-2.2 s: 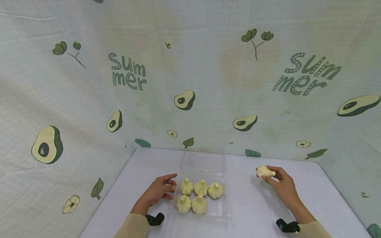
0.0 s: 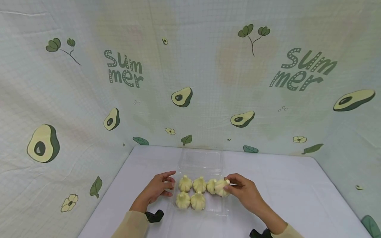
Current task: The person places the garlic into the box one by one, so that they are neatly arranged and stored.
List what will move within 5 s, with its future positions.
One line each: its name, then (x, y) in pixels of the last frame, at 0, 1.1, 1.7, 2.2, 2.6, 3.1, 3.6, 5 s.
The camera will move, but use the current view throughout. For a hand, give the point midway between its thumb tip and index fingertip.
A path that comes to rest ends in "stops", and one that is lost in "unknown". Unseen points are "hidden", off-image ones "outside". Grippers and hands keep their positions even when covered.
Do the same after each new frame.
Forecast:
white garlic bulb: (222, 188) (214, 201) stops
right hand: (226, 186) (216, 200) (215, 201) (215, 201) (215, 200) (218, 195) (224, 189) (227, 180)

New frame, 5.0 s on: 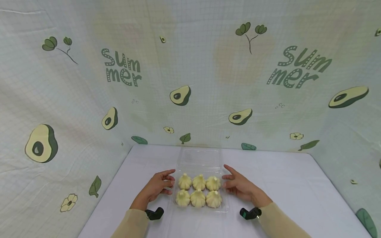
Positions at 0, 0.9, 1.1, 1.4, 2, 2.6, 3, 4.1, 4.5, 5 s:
right hand: (226, 177) (225, 176) (225, 176) (225, 178) (226, 180) (225, 180) (226, 179) (230, 198) (229, 211) (226, 214)

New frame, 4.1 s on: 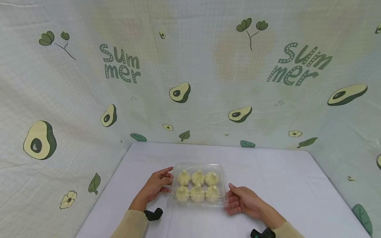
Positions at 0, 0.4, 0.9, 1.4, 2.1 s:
left hand: (173, 176) (173, 175) (173, 175) (171, 184) unknown
right hand: (230, 195) (228, 207) (226, 210) (226, 211) unknown

